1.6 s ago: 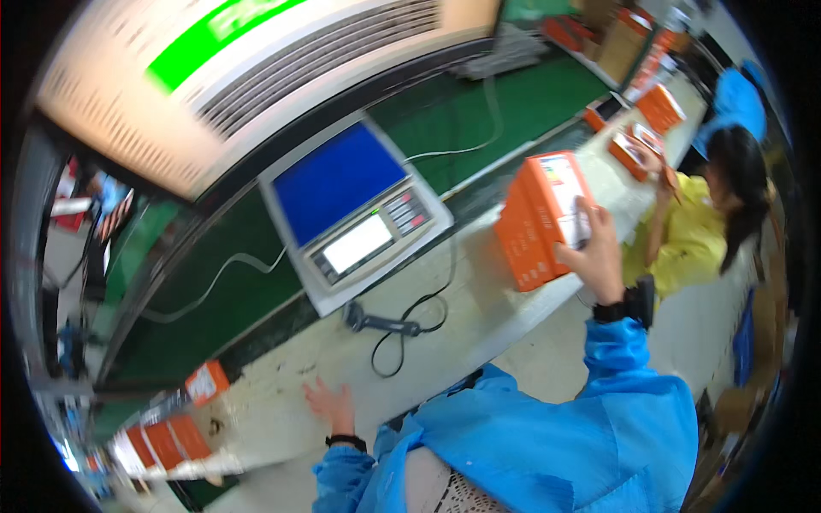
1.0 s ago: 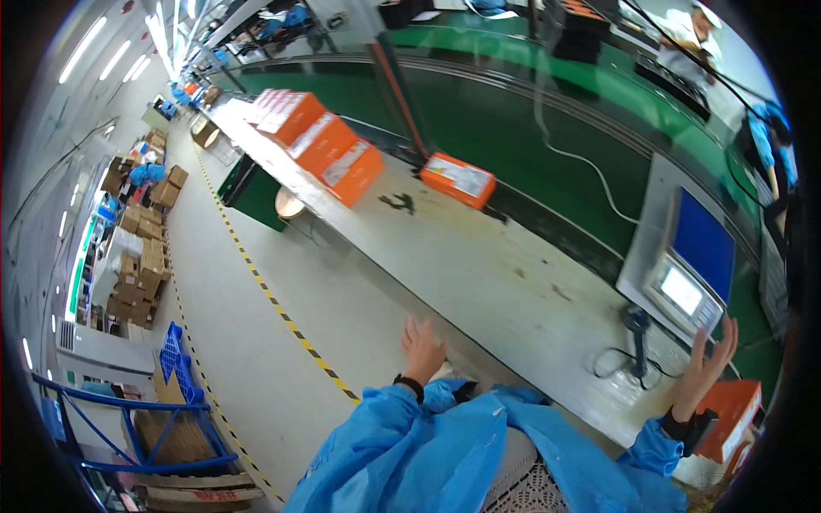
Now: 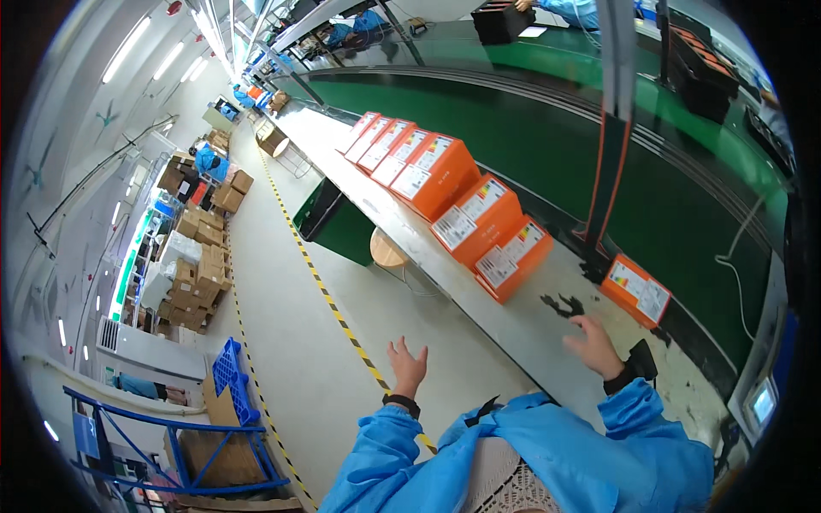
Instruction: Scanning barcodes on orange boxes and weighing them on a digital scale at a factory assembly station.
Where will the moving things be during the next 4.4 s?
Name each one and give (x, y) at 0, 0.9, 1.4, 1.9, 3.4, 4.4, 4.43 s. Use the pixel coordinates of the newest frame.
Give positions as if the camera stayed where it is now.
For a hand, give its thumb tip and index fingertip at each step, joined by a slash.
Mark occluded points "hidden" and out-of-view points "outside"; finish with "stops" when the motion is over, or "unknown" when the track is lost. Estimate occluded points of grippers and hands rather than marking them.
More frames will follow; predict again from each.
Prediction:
row of stacked orange boxes: (434, 182) (440, 193) (423, 207) (425, 216) (439, 202) (440, 181) (439, 180)
orange box with white labels: (473, 213) (474, 204) (463, 212) (480, 226) (481, 222) (472, 191) (474, 191)
orange box with white labels: (513, 256) (513, 247) (493, 227) (532, 235) (533, 219) (504, 211) (505, 210)
orange box with white labels: (431, 169) (420, 172) (416, 172) (439, 187) (441, 181) (429, 156) (429, 157)
left hand: (427, 349)/(401, 336) (370, 178)/(375, 174) (362, 172)/(364, 167) (398, 169)/(397, 165) (421, 167)/(425, 167) (399, 180)/(405, 183) (399, 183)/(406, 185)
right hand: (566, 343)/(572, 323) (569, 290)/(564, 284) (569, 281)/(562, 281) (534, 244)/(530, 261) (535, 233)/(538, 247) (551, 215)/(557, 228) (552, 215)/(558, 228)

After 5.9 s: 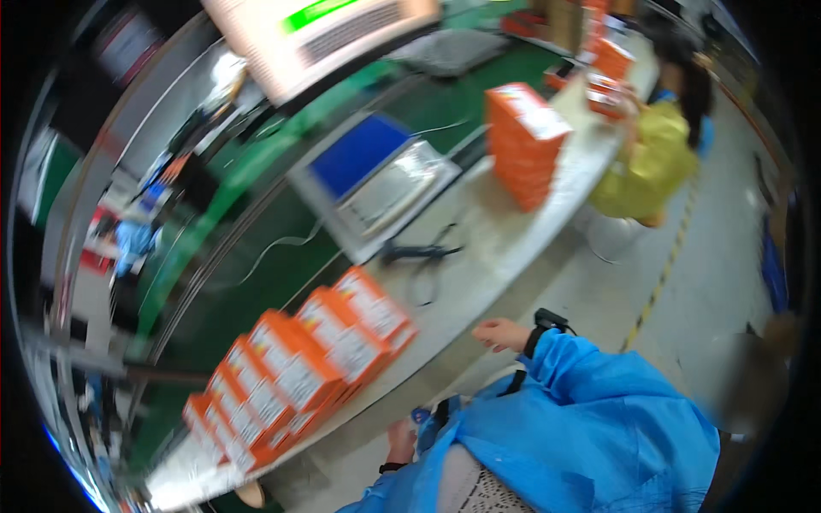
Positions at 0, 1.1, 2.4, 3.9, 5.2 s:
handheld barcode scanner: (410, 253) (410, 253) (410, 253) (397, 276) (466, 273)
tall stack of orange boxes: (526, 144) (525, 165) (568, 127) stops
orange box with white labels: (341, 333) (341, 333) hidden (328, 340) (355, 165)
left hand: (406, 419)/(405, 418) (503, 180)/(508, 187) (547, 153)/(550, 165) (377, 350)/(329, 360) (372, 166)/(336, 173)
right hand: (478, 330)/(478, 333) (558, 193)/(545, 205) (594, 147)/(584, 154) (407, 291)/(403, 278) (479, 281)/(470, 279)

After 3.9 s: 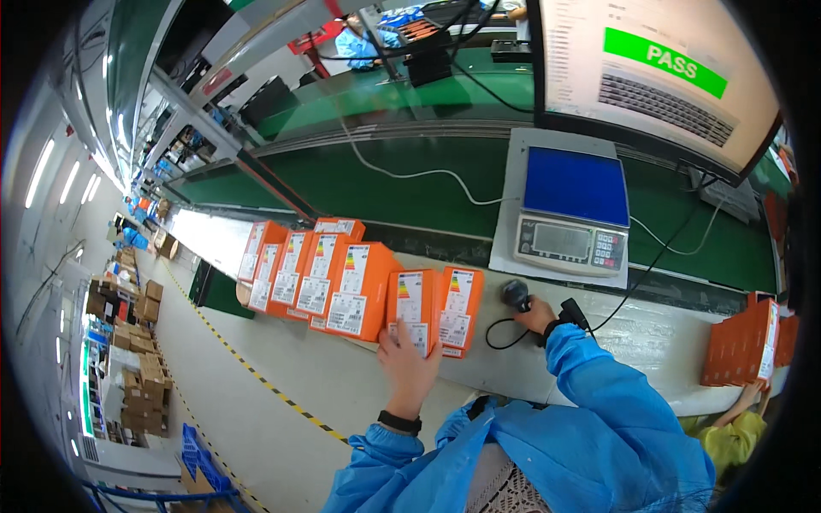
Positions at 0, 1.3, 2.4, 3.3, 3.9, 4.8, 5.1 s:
handheld barcode scanner: (521, 300) (560, 355) (583, 221) (551, 276) (541, 320) stops
orange box with white labels: (412, 309) (569, 185) (569, 179) (569, 179) (569, 179) (633, 330) (657, 352)
orange box with white labels: hidden (410, 306) (410, 306) (410, 306) (410, 306) (449, 278) (524, 221)
left hand: (434, 346)/(397, 322) (582, 199)/(548, 177) (442, 336)/(422, 306) (439, 328)/(420, 302) (431, 347)/(414, 321) (457, 307)/(427, 269) (527, 241)/(502, 198)
right hand: (515, 317)/(525, 303) (558, 371)/(560, 359) (572, 225)/(577, 228) (541, 283)/(547, 284) (551, 250)/(580, 233) (613, 373)/(646, 339) (635, 389)/(668, 365)

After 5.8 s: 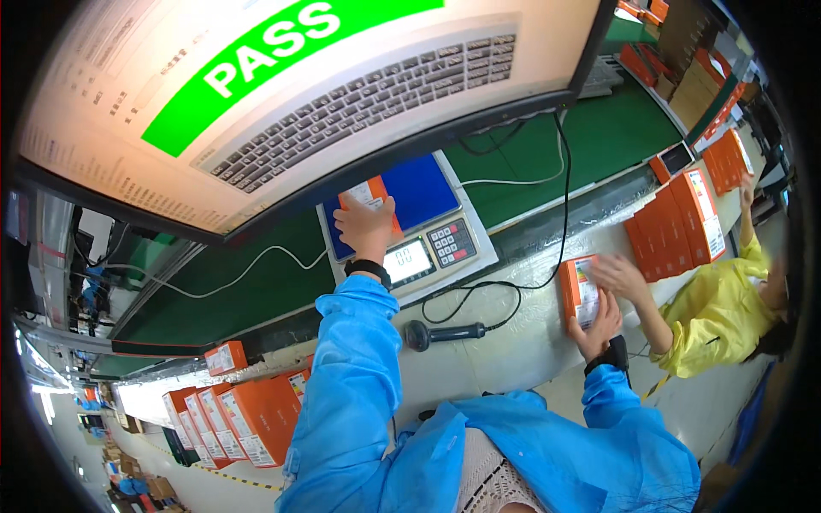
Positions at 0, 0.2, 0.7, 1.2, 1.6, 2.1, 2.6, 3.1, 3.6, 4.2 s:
handheld barcode scanner: (439, 335) (439, 335) (437, 332) (402, 251) (399, 246) (399, 248) (398, 248) (399, 250) (400, 251) (395, 266)
left hand: (391, 201)/(342, 193) (379, 196)/(338, 194) (352, 370)/(327, 358) (380, 389)/(336, 376) stops
right hand: (576, 321)/(601, 291) (538, 320)/(542, 302) (444, 344)/(441, 327) (394, 268)/(404, 258) (391, 260)/(403, 249) (393, 262)/(405, 253) (393, 262)/(406, 251) (394, 265)/(405, 256) (395, 265)/(406, 257) (392, 286)/(408, 270)

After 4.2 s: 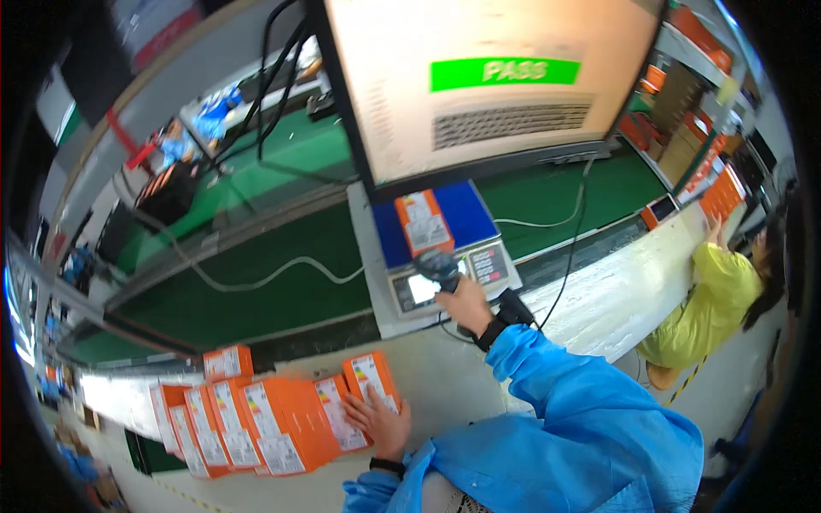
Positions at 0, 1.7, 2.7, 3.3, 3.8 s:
handheld barcode scanner: (443, 278) (462, 348) (457, 342) (457, 258) (448, 259)
orange box with white labels: (423, 223) (627, 300) (694, 263) stops
orange box with white labels: (372, 383) (426, 213) stops
left hand: (404, 401)/(367, 385) (442, 220)/(398, 195) (390, 404)/(351, 389) (358, 431)/(329, 418) (310, 440)/(266, 435)
right hand: (437, 297)/(449, 287) (613, 338)/(640, 306) (455, 362)/(462, 339) (452, 270)/(459, 264) (446, 274)/(453, 266)

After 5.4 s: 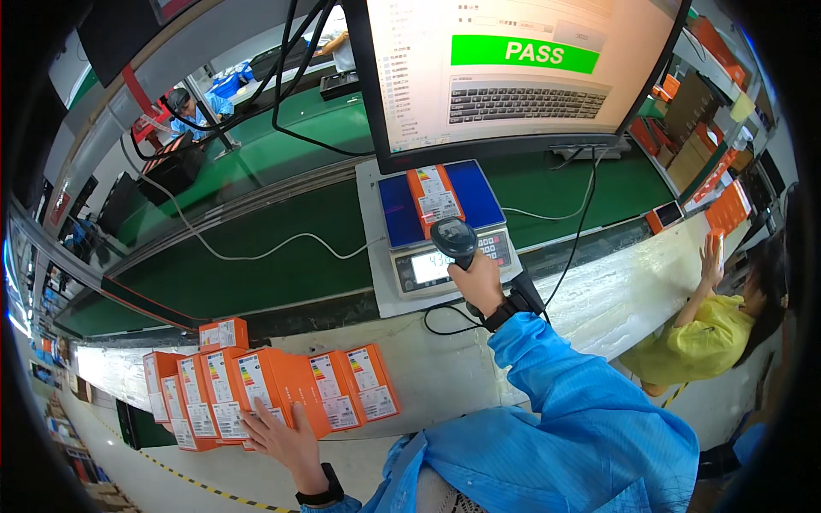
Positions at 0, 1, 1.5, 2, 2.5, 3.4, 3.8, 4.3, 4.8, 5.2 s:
handheld barcode scanner: (459, 251) (459, 246) (440, 340) (450, 339) (450, 339) (450, 339) (444, 336) (440, 242) stops
orange box with white labels: (435, 199) (435, 199) (435, 199) (433, 190) (516, 296) (594, 311) stops
orange box with white labels: (266, 395) (266, 395) (266, 395) (283, 401) (377, 281) (421, 204) stops
left hand: (293, 409)/(252, 402) (291, 406)/(252, 399) (305, 422)/(264, 407) (316, 426)/(265, 408) (401, 307)/(351, 277) (417, 250)/(385, 230) (346, 377)/(319, 360) (328, 403)/(295, 389) (331, 404)/(299, 389) unknown
right hand: (453, 267)/(461, 259) (448, 265)/(457, 258) (438, 353)/(446, 333) (422, 217)/(447, 181) (531, 343)/(545, 284) (561, 322)/(577, 305) (449, 356)/(456, 341) (438, 268)/(444, 252) stops

